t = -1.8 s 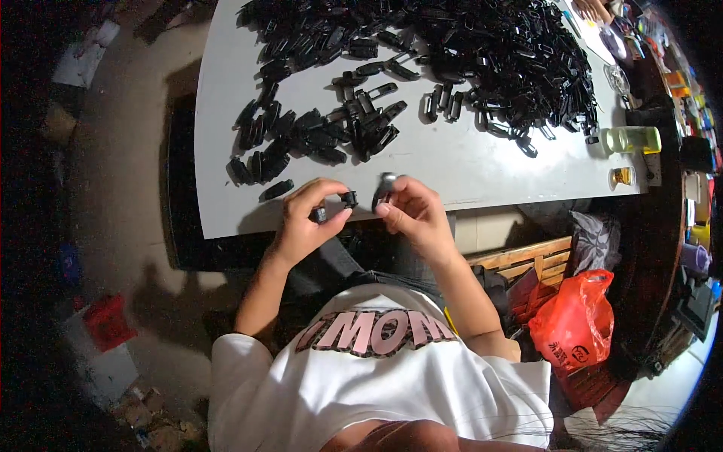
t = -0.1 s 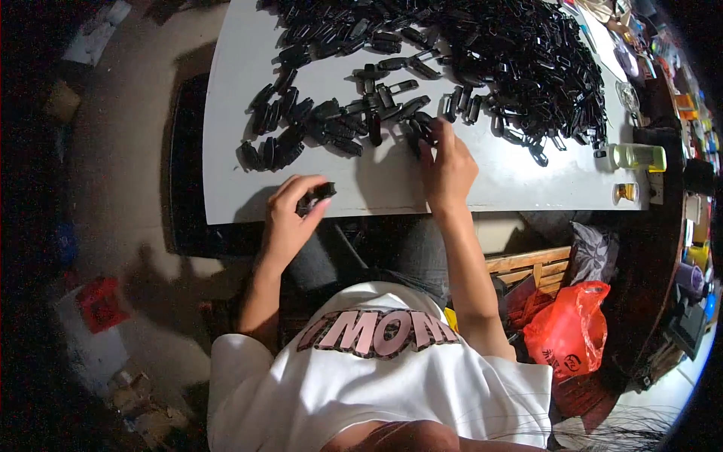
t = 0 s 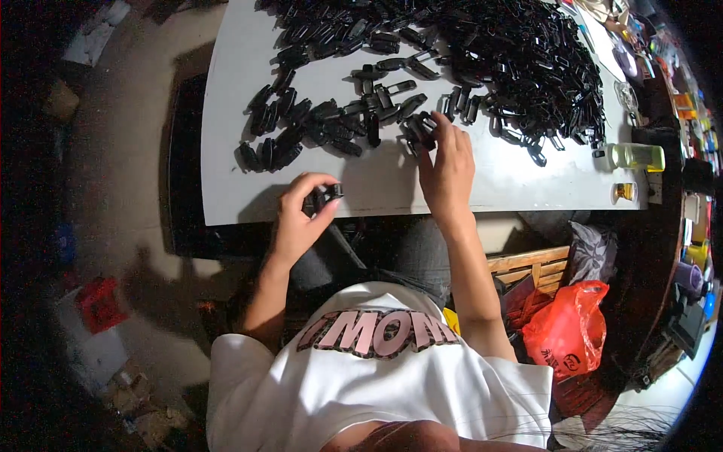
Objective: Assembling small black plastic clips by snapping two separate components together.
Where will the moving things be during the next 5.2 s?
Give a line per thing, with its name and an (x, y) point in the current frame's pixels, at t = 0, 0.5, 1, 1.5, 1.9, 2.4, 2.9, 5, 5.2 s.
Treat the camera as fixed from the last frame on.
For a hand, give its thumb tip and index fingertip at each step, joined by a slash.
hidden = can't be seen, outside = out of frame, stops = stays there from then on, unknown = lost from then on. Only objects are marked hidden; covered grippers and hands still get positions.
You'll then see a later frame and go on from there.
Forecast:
black plastic clip body: (323, 197) (338, 210) (352, 241) hidden hidden hidden hidden hidden hidden
black slotted clip frame: (425, 130) (364, 210) (369, 241) hidden hidden hidden hidden hidden hidden
black plastic clip body: (347, 147) (347, 147) (347, 147) (347, 147) (353, 153) (353, 181) (347, 216) hidden hidden
black slotted clip frame: hidden (418, 149) (418, 149) (418, 149) (408, 137) (373, 184) (367, 216) hidden hidden
black plastic clip: hidden hidden hidden hidden hidden hidden hidden (362, 227) (317, 189)
left hand: (334, 202)/(333, 182) (355, 220)/(354, 200) (373, 249)/(371, 229) (344, 202)/(346, 184) (346, 160)/(354, 152) (352, 192)/(355, 170) (368, 225)/(367, 207) (381, 243)/(376, 216) (324, 171)/(325, 171)
right hand: (426, 143)/(431, 126) (374, 209)/(375, 224) (380, 239)/(365, 251) (402, 189)/(416, 183) (407, 147)/(419, 134) (381, 189)/(381, 183) (372, 214)/(375, 222) (386, 226)/(371, 249) (368, 165)/(380, 162)

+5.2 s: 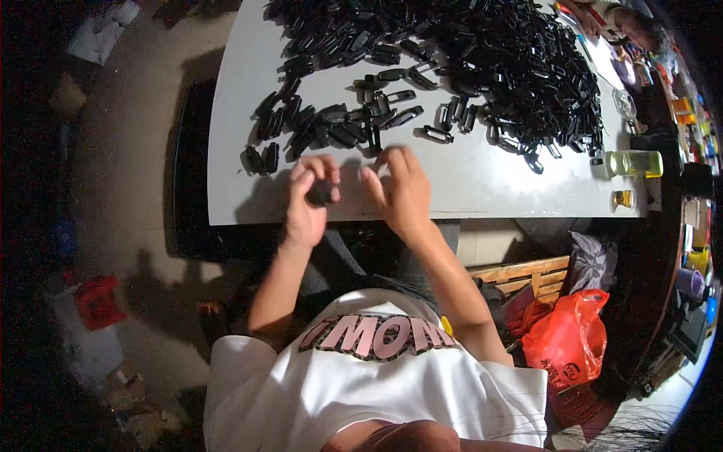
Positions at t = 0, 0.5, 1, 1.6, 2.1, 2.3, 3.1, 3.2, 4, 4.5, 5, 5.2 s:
black slotted clip frame: (374, 139) (396, 157) (373, 197) hidden hidden hidden hidden hidden hidden hidden hidden hidden
black plastic clip body: hidden (351, 152) (346, 197) (329, 164) hidden hidden hidden hidden hidden hidden hidden hidden
black slotted clip frame: (437, 134) (437, 134) (437, 134) (437, 134) (417, 165) (398, 171) (379, 208) (386, 224) hidden hidden hidden hidden
black plastic clip body: hidden hidden hidden hidden (360, 147) (363, 158) (355, 206) (364, 224) hidden hidden hidden hidden
black slotted clip frame: (406, 115) (406, 115) (406, 115) (406, 115) (406, 115) (406, 115) (406, 115) (406, 115) (403, 129) (423, 131) (387, 195) (389, 209)
black plastic clip body: hidden hidden hidden hidden hidden hidden (355, 123) (355, 123) (355, 123) (343, 153) (375, 193) (376, 206)
left hand: (327, 174)/(328, 175) (342, 165)/(350, 144) (365, 205)/(366, 187) (353, 163)/(348, 155) (349, 159)/(358, 139) (351, 171)/(364, 149) (376, 219)/(385, 199) (383, 230)/(393, 211) (337, 127)/(337, 113) (337, 138)/(346, 139) (382, 207)/(377, 185) (387, 221)/(378, 197)
right hand: (369, 170)/(381, 168) (398, 158)/(392, 160) (375, 199)/(374, 206) (424, 144)/(430, 150) (416, 165)/(422, 164) (400, 169)/(398, 173) (384, 206)/(382, 209) (390, 218)/(386, 231) (413, 133)/(411, 121) (426, 129)/(418, 125) (396, 192)/(393, 196) (395, 205)/(394, 223)

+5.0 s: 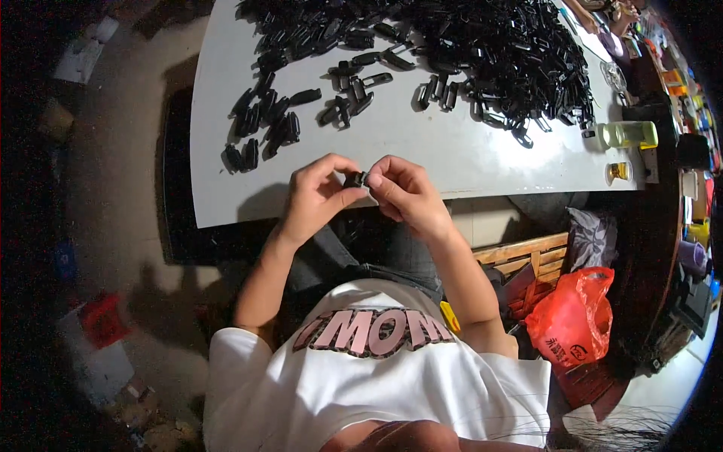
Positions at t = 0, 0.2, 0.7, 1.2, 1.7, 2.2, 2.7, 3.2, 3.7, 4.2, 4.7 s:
black slotted clip frame: (366, 180) (368, 195) (381, 217) hidden hidden hidden hidden hidden hidden hidden hidden
black plastic clip body: (352, 180) (354, 193) (372, 211) hidden hidden hidden hidden hidden hidden hidden hidden
black plastic clip body: (234, 157) (234, 157) (234, 157) (234, 157) (228, 160) (286, 225) (296, 224) (304, 241) (312, 254) (250, 209) hidden
black slotted clip frame: hidden hidden hidden hidden hidden (329, 229) (344, 213) (338, 232) (339, 256) hidden hidden
black plastic clip body: (251, 154) (251, 154) (251, 154) (251, 154) (251, 154) (251, 154) (251, 154) (251, 154) (251, 154) (251, 154) (266, 172)
black slotted clip frame: hidden hidden hidden hidden hidden (421, 96) (421, 96) (421, 96) (421, 96) (421, 96) (406, 120)
left hand: (363, 194)/(355, 171) (368, 207)/(357, 183) (386, 238)/(369, 204) (223, 207)/(224, 203) (236, 153)/(225, 159) (301, 231)/(300, 209) (316, 232)/(314, 210) (320, 241)/(322, 220) (341, 260)/(342, 237) (281, 199)/(279, 188) (268, 179)/(266, 162)
right hand: (374, 176)/(373, 180) (374, 189)/(376, 208) (393, 201)/(367, 226) (372, 244)/(373, 233) (368, 231)/(367, 219) (330, 239)/(326, 222) (365, 208)/(359, 206) (349, 223)/(360, 224) (344, 251)/(331, 254) (386, 153)/(380, 157) (409, 131)/(404, 118)

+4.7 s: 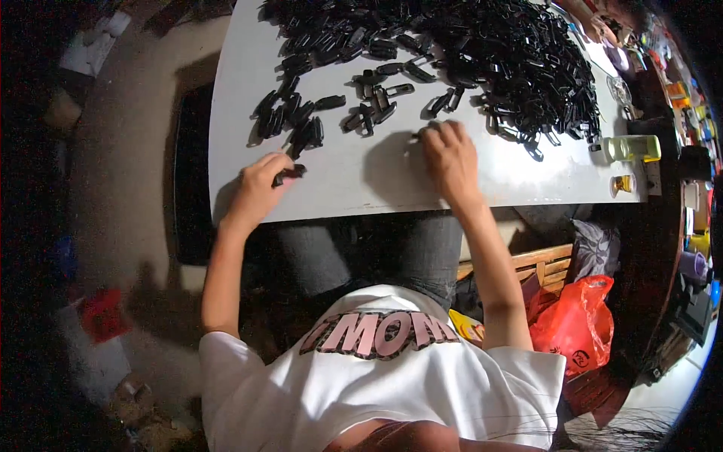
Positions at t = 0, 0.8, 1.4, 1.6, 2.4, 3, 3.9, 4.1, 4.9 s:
black plastic clip body: (288, 174) (341, 230) hidden hidden hidden hidden hidden hidden hidden
black slotted clip frame: (427, 131) (359, 225) hidden hidden hidden hidden hidden hidden hidden
black slotted clip frame: (441, 103) (441, 103) (440, 109) (428, 119) (401, 159) (377, 209) (370, 213) hidden hidden
black plastic clip body: hidden hidden hidden (330, 123) (341, 148) (363, 210) (353, 219) (308, 153) hidden
black plastic clip body: (330, 103) (330, 103) (330, 103) (330, 103) (330, 103) (330, 103) (330, 103) (330, 103) (345, 157)
black slotted clip frame: hidden hidden hidden hidden hidden (360, 127) (360, 127) (360, 127) (377, 153)
left hand: (289, 181)/(289, 165) (363, 237)/(368, 212) (311, 146)/(324, 129) (322, 144)/(334, 132) (340, 161)/(344, 142) (361, 215)/(371, 191) (384, 233)/(382, 206) (326, 160)/(326, 144) (366, 166)/(370, 143)
right hand: (428, 142)/(425, 129) (366, 222)/(371, 230) (446, 127)/(441, 110) (424, 124)/(430, 122) (403, 168)/(400, 165) (380, 210)/(382, 218) (380, 211)/(369, 236) (360, 159)/(357, 153) (394, 143)/(396, 138)

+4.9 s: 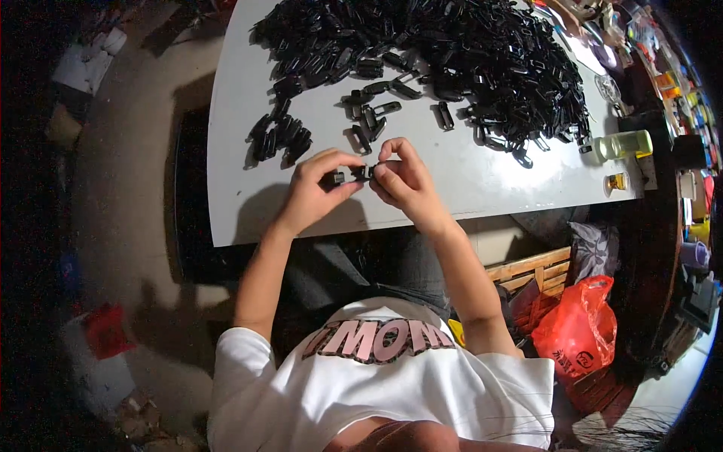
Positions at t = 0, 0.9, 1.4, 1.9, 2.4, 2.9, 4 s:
black plastic clip body: (336, 177) (320, 214) hidden hidden hidden hidden hidden
black slotted clip frame: (365, 173) (339, 209) hidden hidden hidden hidden hidden
black plastic clip body: hidden hidden (307, 137) (315, 167) (329, 222) (277, 244) hidden
black slotted clip frame: hidden hidden hidden (353, 157) (353, 211) (294, 240) hidden
black slotted clip frame: hidden hidden hidden hidden (280, 197) (280, 197) (328, 191)
left hand: (356, 185)/(358, 163) (338, 212)/(337, 199) (300, 140)/(301, 132) (342, 163)/(347, 152) (346, 217)/(352, 197) (284, 245)/(284, 232) (320, 197)/(316, 178)
right hand: (380, 162)/(383, 157) (355, 192)/(361, 212) (368, 139)/(364, 130) (356, 154)/(357, 160) (362, 211)/(367, 209) (297, 243)/(310, 250) (333, 189)/(337, 203)

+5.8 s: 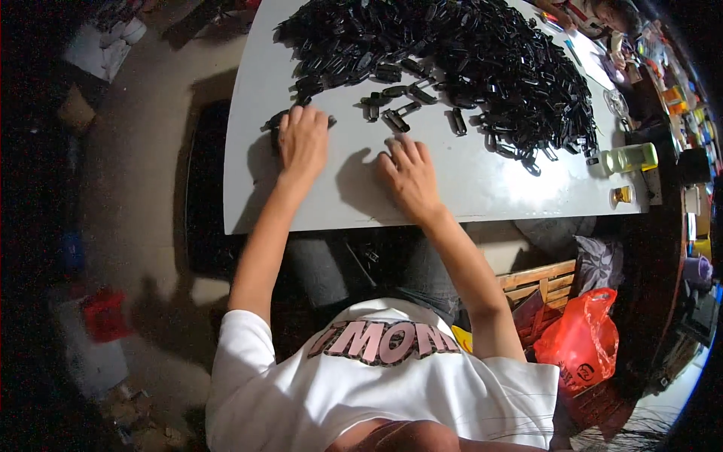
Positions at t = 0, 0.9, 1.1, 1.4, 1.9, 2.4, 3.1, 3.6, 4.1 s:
black slotted clip frame: (392, 145) (380, 212) (377, 214) (358, 197) hidden hidden hidden hidden hidden
black plastic clip body: (327, 122) (367, 212) (366, 216) (348, 195) hidden hidden hidden hidden hidden
black slotted clip frame: (396, 120) (396, 120) (396, 120) (396, 120) (391, 139) (358, 178) hidden hidden hidden
black plastic clip body: hidden (300, 133) (300, 133) (300, 133) (301, 139) (333, 180) (299, 180) hidden hidden
black plastic clip body: (275, 141) (275, 141) (275, 141) (275, 141) (275, 141) (275, 141) (275, 141) (300, 161) (319, 191)
black slotted clip frame: hidden (408, 108) (408, 108) (408, 108) (404, 129) (394, 151) (394, 151) (362, 174) (348, 192)
left hand: (326, 128)/(320, 118) (364, 218)/(372, 197) (371, 229)/(374, 204) (351, 203)/(352, 184) (301, 145)/(303, 129) (347, 190)/(351, 169) (312, 176)/(312, 176) (305, 165)/(303, 153) (343, 202)/(341, 181)
right hand: (387, 164)/(383, 152) (382, 214)/(383, 215) (382, 211)/(373, 211) (371, 183)/(373, 202) (398, 148)/(401, 140) (361, 176)/(363, 188) (384, 176)/(381, 172) (365, 186)/(366, 181) (360, 195)/(369, 217)

